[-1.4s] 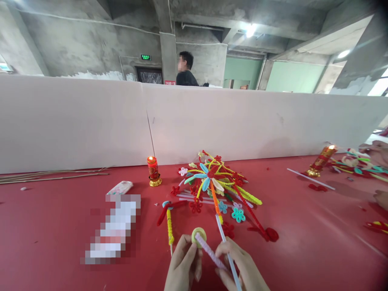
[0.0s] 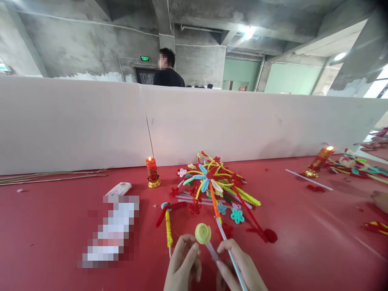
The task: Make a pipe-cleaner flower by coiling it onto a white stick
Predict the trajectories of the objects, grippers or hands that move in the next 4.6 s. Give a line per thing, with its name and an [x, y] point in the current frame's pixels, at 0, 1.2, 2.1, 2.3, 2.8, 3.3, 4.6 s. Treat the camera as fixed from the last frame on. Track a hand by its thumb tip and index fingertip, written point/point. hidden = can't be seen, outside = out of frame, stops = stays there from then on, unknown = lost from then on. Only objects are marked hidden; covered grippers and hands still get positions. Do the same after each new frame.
yellow coiled pipe-cleaner flower on pink-wrapped stick: [206, 240] [214, 268] [214, 267] [214, 268] [216, 272] [216, 273] [216, 257]
translucent white glue stick: hidden [237, 259] [241, 261] [241, 261] [243, 260] [242, 262] [244, 255]
left hand: [198, 242]/[197, 243] [212, 257]/[206, 272] [214, 257]/[208, 275] [214, 259]/[209, 275] [216, 261]/[211, 279] [217, 262]/[210, 280] [225, 275]/[218, 285]

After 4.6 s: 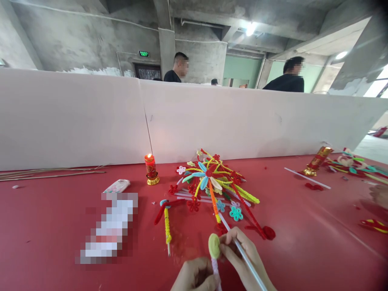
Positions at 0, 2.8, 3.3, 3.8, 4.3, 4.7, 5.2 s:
yellow coiled pipe-cleaner flower on pink-wrapped stick: [214, 254] [201, 245] [200, 248] [199, 251] [198, 251] [205, 239] [205, 239]
translucent white glue stick: [242, 252] hidden [233, 254] [231, 258] [231, 257] [236, 252] [236, 251]
left hand: [224, 272]/[216, 281] [193, 243]/[201, 237] [189, 236]/[194, 242] [193, 235]/[192, 242] [193, 234]/[194, 244] [189, 233]/[196, 241] [196, 238]/[199, 246]

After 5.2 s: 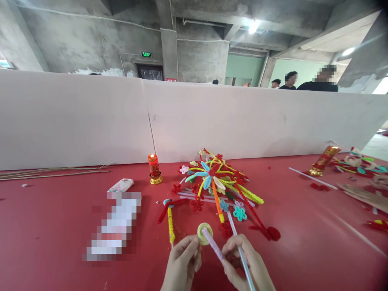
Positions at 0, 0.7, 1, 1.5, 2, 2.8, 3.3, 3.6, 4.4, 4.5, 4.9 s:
yellow coiled pipe-cleaner flower on pink-wrapped stick: [209, 238] [208, 239] [208, 239] [207, 240] [206, 242] [209, 246] [212, 243] [211, 245] [212, 273] stops
left hand: [201, 238]/[203, 245] [205, 241]/[206, 242] [204, 240]/[204, 245] [202, 239]/[201, 247] [194, 230]/[202, 237] [198, 235]/[200, 243] [203, 239]/[204, 247] [202, 237]/[203, 244] [204, 242]/[200, 259] [209, 248]/[201, 261] [213, 255]/[202, 262]
right hand: [222, 262]/[227, 256] [222, 263]/[227, 257] [222, 264]/[227, 259] [222, 265]/[225, 260] [222, 268]/[225, 263] [228, 264]/[229, 259] [232, 261]/[230, 256] [233, 264]/[229, 256] [248, 282]/[237, 274] [247, 283]/[236, 275] [244, 277]/[234, 271]

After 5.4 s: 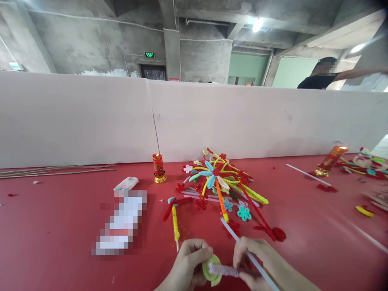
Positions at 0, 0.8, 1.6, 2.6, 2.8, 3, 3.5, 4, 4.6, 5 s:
yellow coiled pipe-cleaner flower on pink-wrapped stick: [218, 270] [219, 236] [218, 237] [217, 241] [217, 240] [216, 243] [216, 245] [217, 240] [217, 239] [225, 222]
translucent white glue stick: [249, 255] [251, 248] [248, 250] [246, 250] [246, 250] [244, 250] [243, 251] [245, 250] [244, 250] [265, 244]
left hand: [214, 248]/[205, 258] [200, 228]/[217, 237] [204, 231]/[209, 234] [210, 237]/[210, 239] [206, 232]/[205, 237] [206, 232]/[206, 237] [207, 233]/[207, 241] [204, 230]/[211, 235] [205, 232]/[210, 240] [205, 230]/[212, 228]
right hand: [250, 275]/[239, 271] [240, 245]/[236, 247] [243, 247]/[234, 250] [241, 248]/[233, 251] [243, 249]/[233, 252] [242, 250]/[233, 254] [241, 251]/[234, 256] [243, 248]/[231, 250] [243, 247]/[232, 252] [243, 237]/[245, 236]

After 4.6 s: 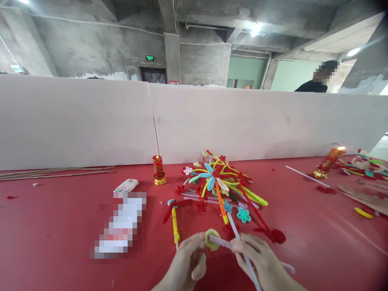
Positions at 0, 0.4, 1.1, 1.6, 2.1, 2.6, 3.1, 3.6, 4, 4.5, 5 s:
yellow coiled pipe-cleaner flower on pink-wrapped stick: [217, 241] [225, 224] [211, 243] [223, 255] [224, 259] stops
translucent white glue stick: [244, 252] [265, 246] [241, 257] [251, 258] [253, 261] [254, 259] [258, 255] [253, 259] [253, 259] [250, 260] [254, 259]
left hand: [205, 234]/[210, 243] [205, 232]/[212, 230] [220, 247]/[218, 258] [233, 268]/[221, 283] [232, 274]/[220, 286] [230, 276]/[220, 287] [231, 266]/[218, 280] [232, 272]/[219, 283] [231, 274]/[217, 284] [231, 268]/[220, 280] [231, 271]/[218, 284]
right hand: [243, 249]/[232, 254] [243, 239]/[245, 238] [227, 264]/[226, 255] [228, 256]/[234, 247] [228, 260]/[240, 254] [230, 261]/[240, 252] [234, 255]/[242, 246] [232, 258]/[239, 253] [233, 258]/[238, 254] [232, 257]/[236, 258] [234, 258]/[237, 248]

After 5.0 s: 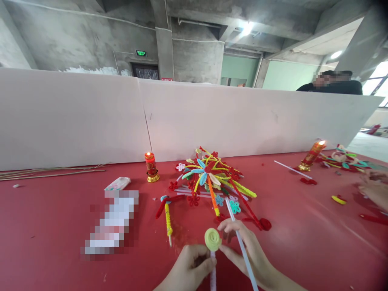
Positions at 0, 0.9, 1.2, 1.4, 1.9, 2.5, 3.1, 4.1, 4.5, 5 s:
yellow coiled pipe-cleaner flower on pink-wrapped stick: [213, 247] [213, 248] [214, 250] [214, 251] [213, 247] [204, 237] [214, 246] [205, 234] [199, 233] [199, 234]
translucent white glue stick: [241, 245] [241, 246] [239, 246] [240, 246] [240, 244] [242, 240] [240, 241] [198, 167] [164, 155] hidden
left hand: [220, 257]/[208, 271] [218, 254]/[206, 268] [217, 260]/[205, 270] [215, 262]/[204, 269] [217, 256]/[206, 269] [213, 249]/[197, 258] [216, 264]/[205, 266] [206, 241]/[195, 249] [199, 230]/[190, 246] [199, 231]/[192, 246]
right hand: [223, 246]/[225, 236] [223, 249]/[228, 249] [223, 251]/[226, 251] [223, 252]/[229, 252] [223, 250]/[226, 244] [227, 239]/[224, 231] [228, 243]/[225, 236] [193, 165]/[195, 166] [168, 150]/[167, 149] unknown

